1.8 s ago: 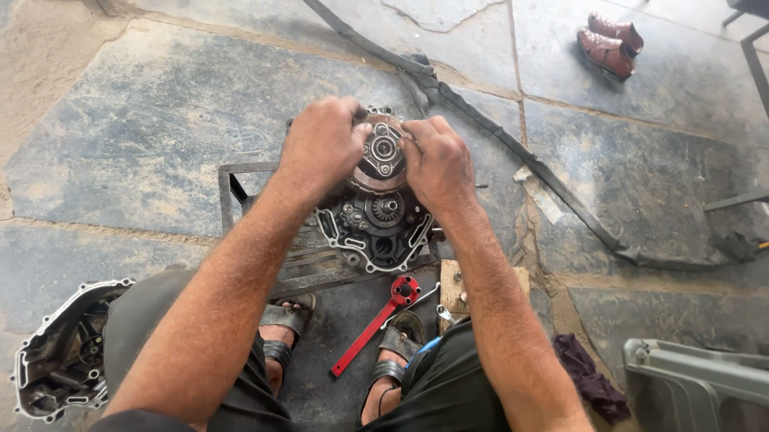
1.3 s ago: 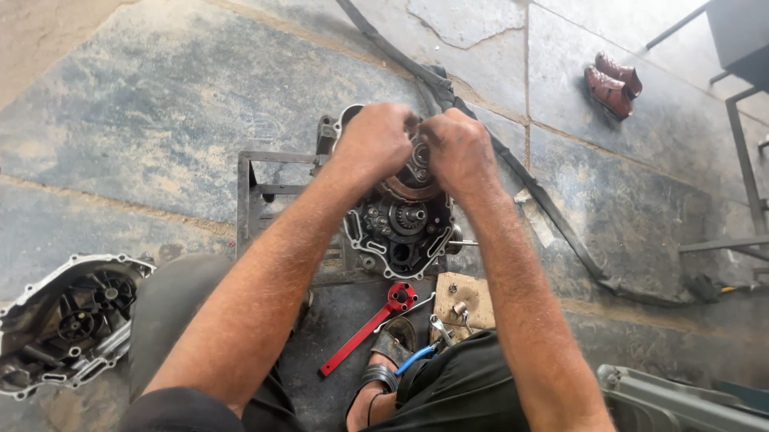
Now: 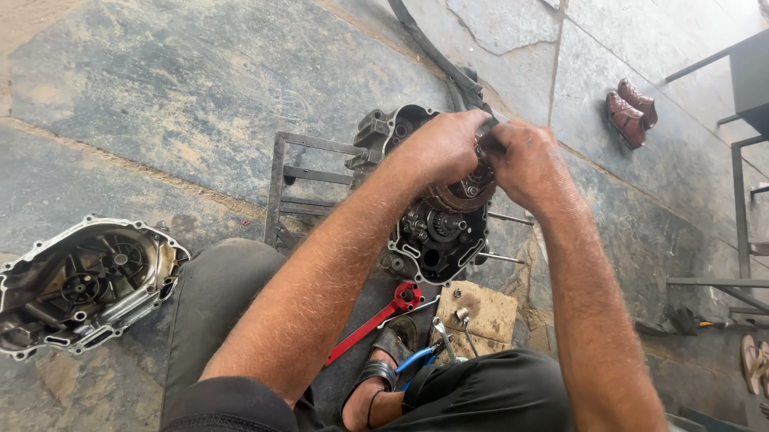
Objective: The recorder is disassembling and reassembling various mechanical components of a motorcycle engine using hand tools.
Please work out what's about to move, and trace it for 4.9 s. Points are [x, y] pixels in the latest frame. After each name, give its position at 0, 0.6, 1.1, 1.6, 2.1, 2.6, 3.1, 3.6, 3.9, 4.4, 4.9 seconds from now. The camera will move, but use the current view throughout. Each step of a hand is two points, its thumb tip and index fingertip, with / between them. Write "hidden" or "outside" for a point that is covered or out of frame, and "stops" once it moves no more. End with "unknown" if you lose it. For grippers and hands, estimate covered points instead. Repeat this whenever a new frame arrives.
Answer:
left hand: [463, 153]/[483, 117] [465, 153]/[483, 95] [465, 151]/[482, 96] [463, 139]/[465, 94] [468, 144]/[459, 127] [460, 156]/[458, 144] [463, 157]/[463, 143] [459, 160]/[463, 148] [462, 164]/[462, 151] [466, 160]/[457, 156] [461, 151]/[461, 147]
right hand: [486, 147]/[485, 143] [487, 149]/[485, 142] [484, 155]/[487, 143] [484, 153]/[489, 146] [484, 144]/[493, 144] [481, 128]/[502, 137] [487, 146]/[486, 138] [485, 151]/[484, 153] [482, 145]/[487, 138] [481, 146]/[481, 138] [486, 142]/[495, 147]

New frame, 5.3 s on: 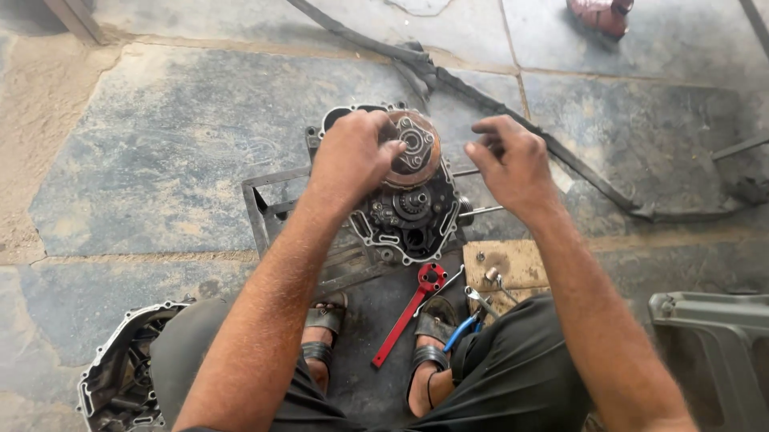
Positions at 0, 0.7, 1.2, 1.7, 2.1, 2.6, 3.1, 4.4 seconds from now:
left hand: [399, 144]/[386, 134] [380, 139]/[382, 128] [373, 133]/[376, 131] [378, 131]/[380, 129] [395, 138]/[379, 133] [386, 150]/[398, 147] [409, 145]/[393, 140] [406, 162]/[396, 158]
right hand: [470, 147]/[477, 131] [452, 188]/[461, 163] [443, 198]/[454, 162] [445, 200]/[456, 161] [447, 200]/[459, 159] [456, 190]/[471, 152] [461, 196]/[472, 158] [457, 203]/[467, 166]

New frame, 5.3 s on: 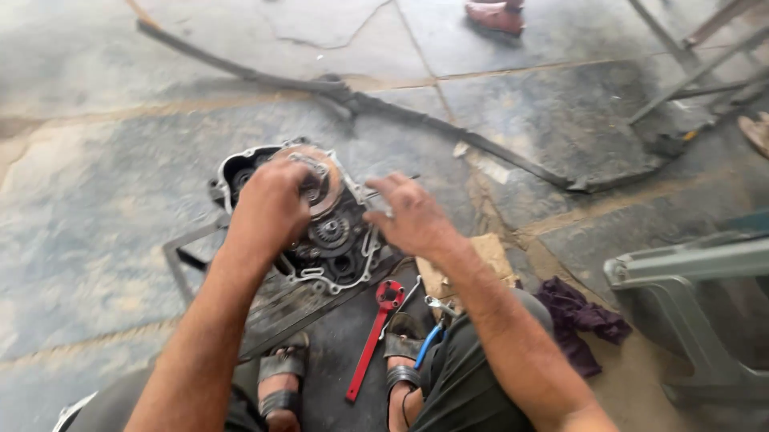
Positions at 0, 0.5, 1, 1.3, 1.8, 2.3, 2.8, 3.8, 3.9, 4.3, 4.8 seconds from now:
round copper-rimmed clutch assembly: [309, 181] [303, 201] [310, 201] [305, 195] [310, 197] [309, 198] [304, 202] [299, 201] [297, 199] [298, 197] [292, 203]
left hand: [294, 192]/[302, 185] [296, 178]/[291, 176] [297, 175]/[300, 176] [290, 178]/[297, 175] [300, 173]/[295, 166] [304, 174]/[301, 171] [295, 183]/[297, 164] [287, 193]/[300, 178] [291, 194]/[303, 175] [298, 194]/[301, 167] [288, 188]/[289, 154]
right hand: [364, 220]/[368, 185] [316, 188]/[304, 175] [331, 189]/[326, 182] [326, 183]/[326, 181] [314, 172]/[316, 165] [312, 175]/[310, 171] [301, 185]/[309, 171] [294, 177]/[294, 172] [295, 174]/[301, 162] [284, 180]/[293, 166] [293, 181]/[294, 159]

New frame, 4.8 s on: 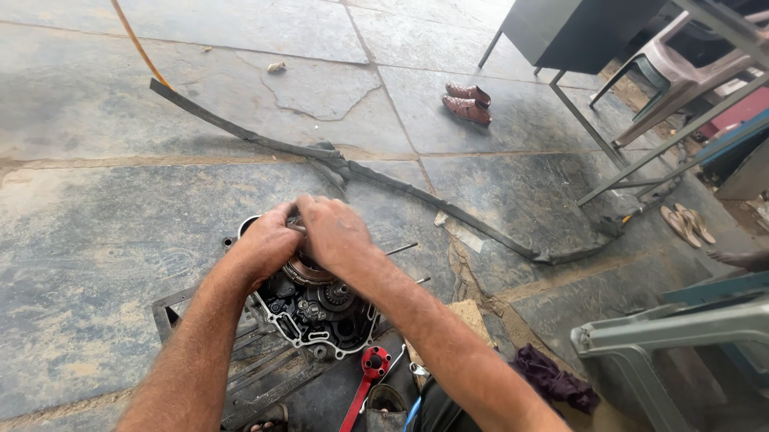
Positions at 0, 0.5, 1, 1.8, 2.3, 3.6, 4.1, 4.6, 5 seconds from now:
round copper-rimmed clutch assembly: [306, 250] [310, 246] [316, 244] [317, 245] [319, 241] [331, 235] stops
left hand: [309, 235]/[307, 203] [305, 234]/[298, 198] [303, 238]/[295, 194] [305, 242]/[297, 194] [311, 244]/[297, 191] [320, 232]/[311, 208] [320, 242]/[313, 211] [319, 249]/[313, 214] [318, 254]/[314, 212]
right hand: [307, 228]/[311, 208] [311, 232]/[311, 207] [319, 230]/[330, 224] [315, 232]/[318, 218] [322, 234]/[321, 218] [354, 225]/[356, 218] [343, 225]/[364, 226] [353, 233]/[351, 225] [352, 229]/[356, 223]

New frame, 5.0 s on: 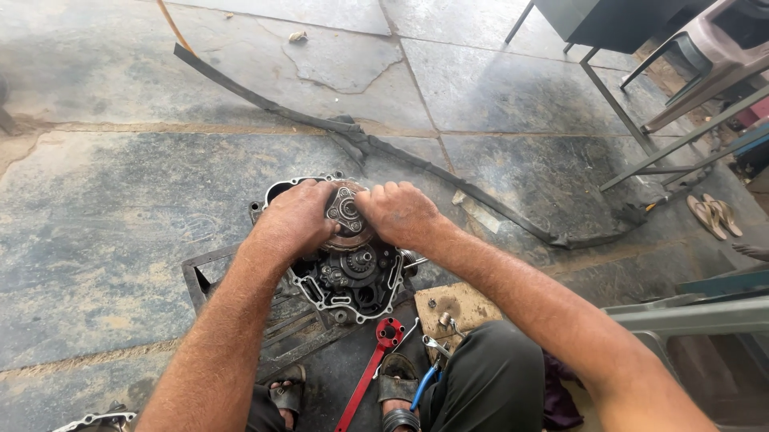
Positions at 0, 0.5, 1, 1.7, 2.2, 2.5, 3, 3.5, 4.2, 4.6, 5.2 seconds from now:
left hand: [338, 233]/[335, 192] [332, 222]/[331, 194] [341, 217]/[333, 201] [337, 217]/[328, 207] [332, 226]/[315, 213] [336, 218]/[320, 206] [321, 219]/[318, 215] [335, 216]/[323, 213] [335, 218]/[332, 189] stops
right hand: [371, 211]/[376, 205] [389, 190]/[397, 192] [362, 208]/[377, 204] [382, 220]/[395, 223] [390, 227]/[400, 230] [381, 240]/[391, 239] [375, 249]/[385, 248] [374, 246]/[382, 241] [347, 240]/[348, 230] [350, 230]/[348, 226] [347, 229]/[351, 231]

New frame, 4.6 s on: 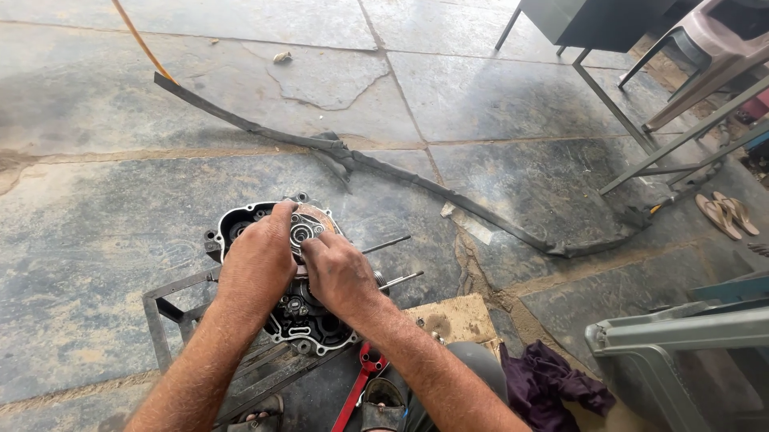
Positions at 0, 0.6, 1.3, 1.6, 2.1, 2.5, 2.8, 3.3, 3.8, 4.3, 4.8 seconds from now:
left hand: [279, 241]/[287, 208] [285, 241]/[287, 209] [282, 244]/[277, 194] [280, 243]/[279, 193] [291, 245]/[274, 189] [274, 246]/[273, 192] [294, 231]/[274, 182] [279, 248]/[269, 237] [283, 250]/[275, 240] [286, 249]/[276, 242] [279, 240]/[276, 226]
right hand: [307, 253]/[306, 249] [304, 252]/[310, 254] [301, 255]/[313, 255] [298, 253]/[312, 257] [305, 252]/[314, 256] [294, 258]/[306, 257] [306, 238]/[326, 242] [302, 255]/[306, 259] [295, 255]/[309, 256] [313, 261]/[312, 256] [310, 268]/[311, 265]

